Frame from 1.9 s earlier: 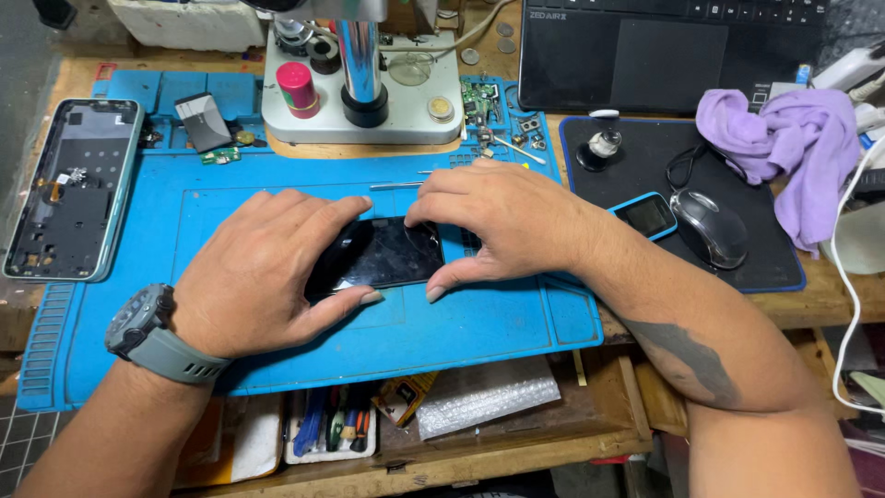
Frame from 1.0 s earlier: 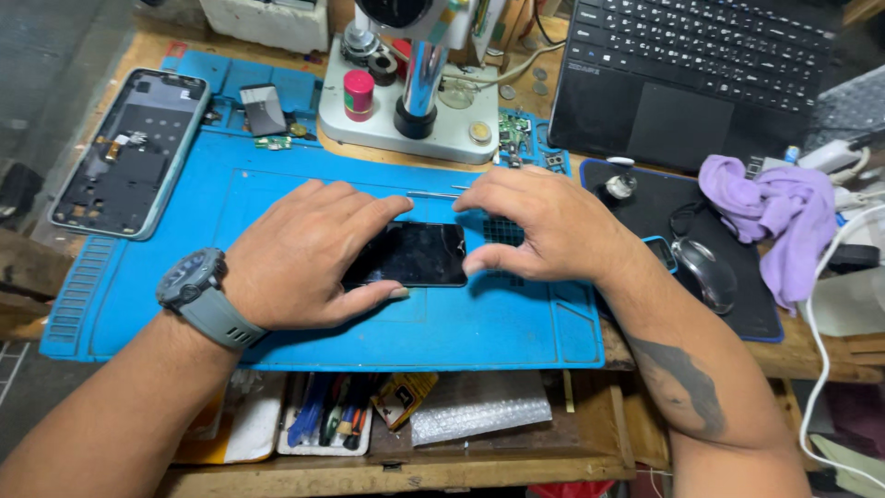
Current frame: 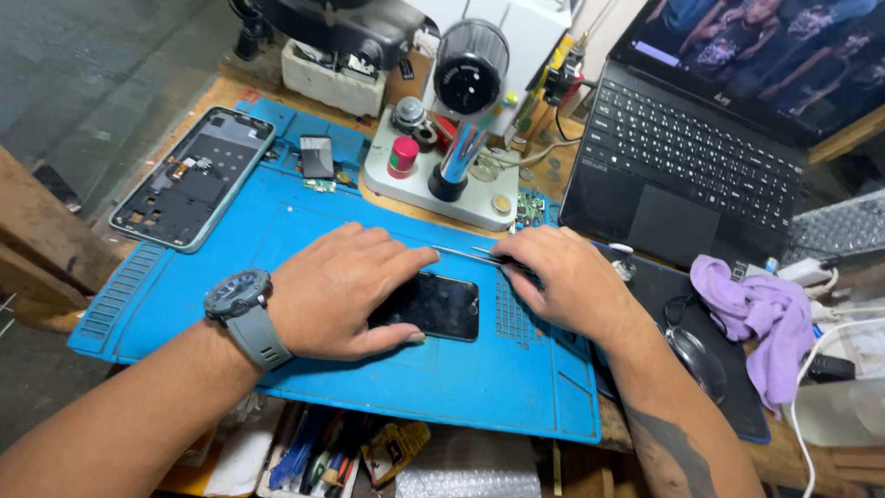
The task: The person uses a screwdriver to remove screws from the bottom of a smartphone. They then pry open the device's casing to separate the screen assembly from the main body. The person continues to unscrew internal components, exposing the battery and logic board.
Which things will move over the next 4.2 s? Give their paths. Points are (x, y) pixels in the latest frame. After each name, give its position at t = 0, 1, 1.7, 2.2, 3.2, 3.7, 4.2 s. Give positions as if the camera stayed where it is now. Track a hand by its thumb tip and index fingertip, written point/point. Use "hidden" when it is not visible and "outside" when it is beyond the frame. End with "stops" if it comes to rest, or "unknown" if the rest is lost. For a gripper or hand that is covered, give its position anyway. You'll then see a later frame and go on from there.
black screwdriver with yellow cap: (503, 259) (503, 259) (503, 259) (531, 260) (529, 254) (533, 241) (539, 224)
curved metal tweezers: (478, 257) (478, 257) (478, 257) (478, 257) (504, 249) (488, 254) (488, 254)
left hand: (413, 340)/(430, 256) (423, 339)/(441, 258) (425, 337)/(440, 256) (484, 425)/(512, 368) (491, 429)/(515, 356) (499, 432)/(523, 358) (453, 417)/(481, 344)
right hand: (508, 274)/(498, 252) (507, 283)/(504, 257) (509, 277)/(507, 253) (526, 275)/(524, 254) (524, 270)/(518, 250) (542, 257)/(538, 219) (543, 227)/(526, 196)

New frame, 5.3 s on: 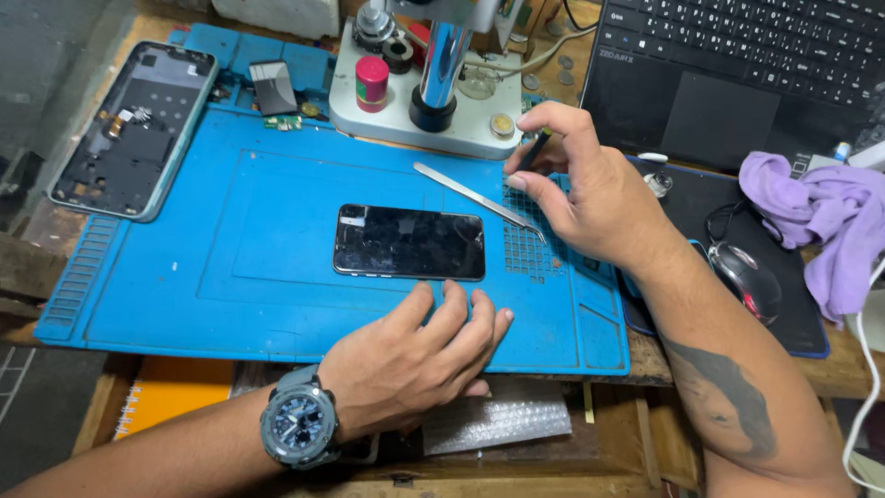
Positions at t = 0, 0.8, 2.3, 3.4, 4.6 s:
black screwdriver with yellow cap: (534, 151) (569, 156) (565, 230) (549, 233) (550, 147)
right hand: (516, 182)/(529, 119) (575, 184)/(570, 136) (566, 259)/(550, 222) (548, 253)/(541, 219) (550, 162)/(534, 161)

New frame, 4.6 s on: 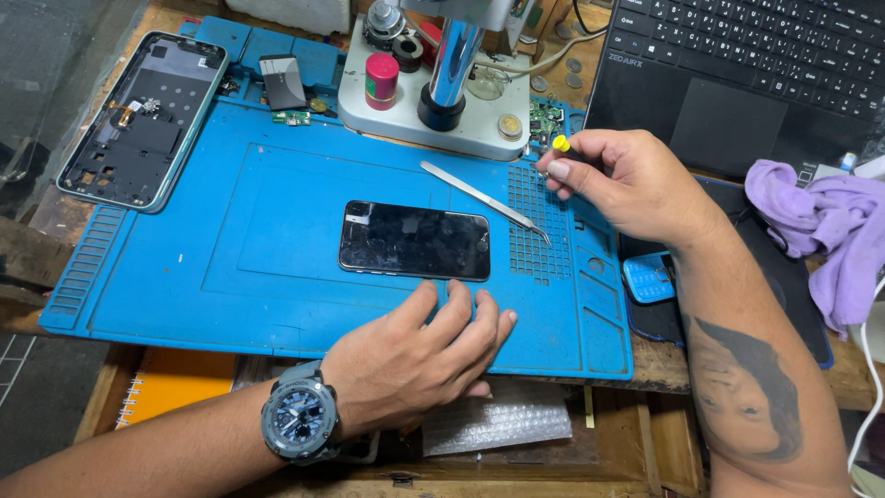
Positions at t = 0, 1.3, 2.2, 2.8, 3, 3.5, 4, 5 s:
black screwdriver with yellow cap: (556, 155) (540, 186) (554, 149) (569, 142) (581, 143) (654, 110) (680, 112) (661, 119)
right hand: (556, 169)/(539, 168) (520, 198)/(516, 184) (547, 151)/(556, 164) (560, 143)/(551, 176) (567, 138)/(563, 177) (622, 119)/(613, 134) (629, 113)/(632, 86) (621, 110)/(640, 44)

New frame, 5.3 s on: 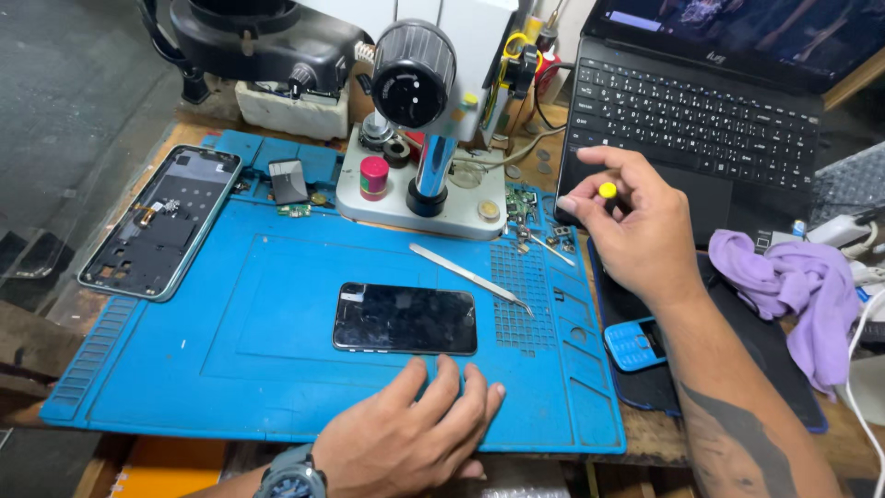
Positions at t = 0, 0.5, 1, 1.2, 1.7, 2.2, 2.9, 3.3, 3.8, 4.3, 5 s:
black screwdriver with yellow cap: (608, 205) (615, 193) (579, 227) (580, 247) (569, 263) hidden hidden (669, 278) (508, 248) (545, 221) (549, 212)
right hand: (572, 202)/(584, 161) (571, 187)/(576, 163) (558, 230)/(544, 217) (564, 262)/(543, 249) (548, 287)/(542, 278) (727, 412)/(721, 413) outside (590, 283)/(598, 272) (499, 255)/(493, 235) (521, 218)/(521, 209) (528, 212)/(534, 210)

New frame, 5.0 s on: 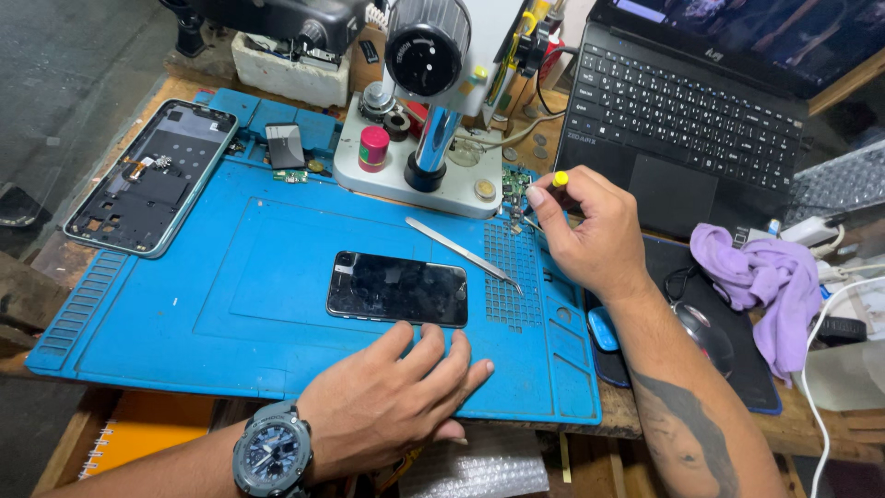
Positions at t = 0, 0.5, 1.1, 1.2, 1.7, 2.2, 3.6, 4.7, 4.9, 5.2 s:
right hand: (533, 191)/(538, 190) (538, 189)/(543, 191) (546, 185)/(552, 187) (546, 186)/(552, 187) (548, 185)/(554, 189) (549, 186)/(556, 188) (540, 191)/(545, 190) (552, 188)/(559, 189) stops

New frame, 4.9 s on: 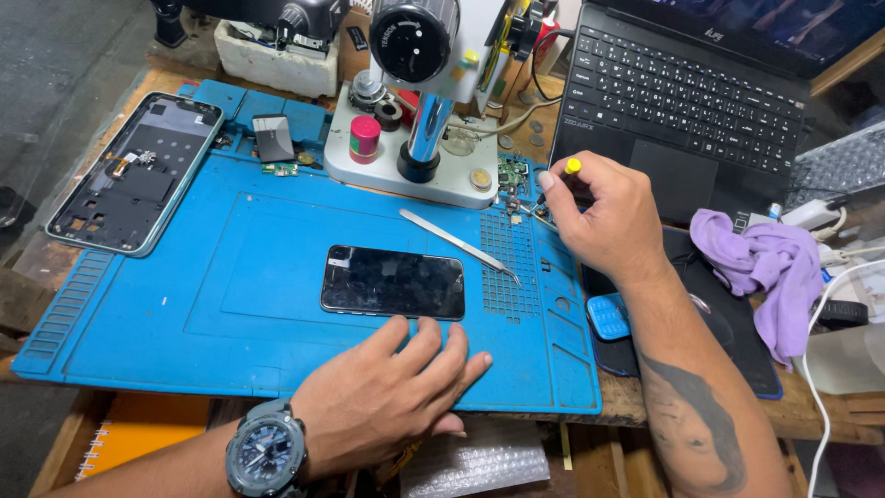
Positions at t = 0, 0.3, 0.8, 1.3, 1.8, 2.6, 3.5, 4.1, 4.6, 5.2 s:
black screwdriver with yellow cap: (564, 178) (568, 175) (565, 176) (569, 170) (581, 155) (595, 152) (584, 150) (600, 148) (590, 153) (542, 211)
right hand: (548, 175)/(557, 177) (551, 173)/(559, 177) (550, 175)/(555, 178) (555, 166)/(556, 174) (596, 143)/(574, 143) (573, 158)/(567, 143) (561, 159)/(558, 159) (576, 161)/(599, 128) (573, 158)/(585, 140) (508, 219)/(512, 185)

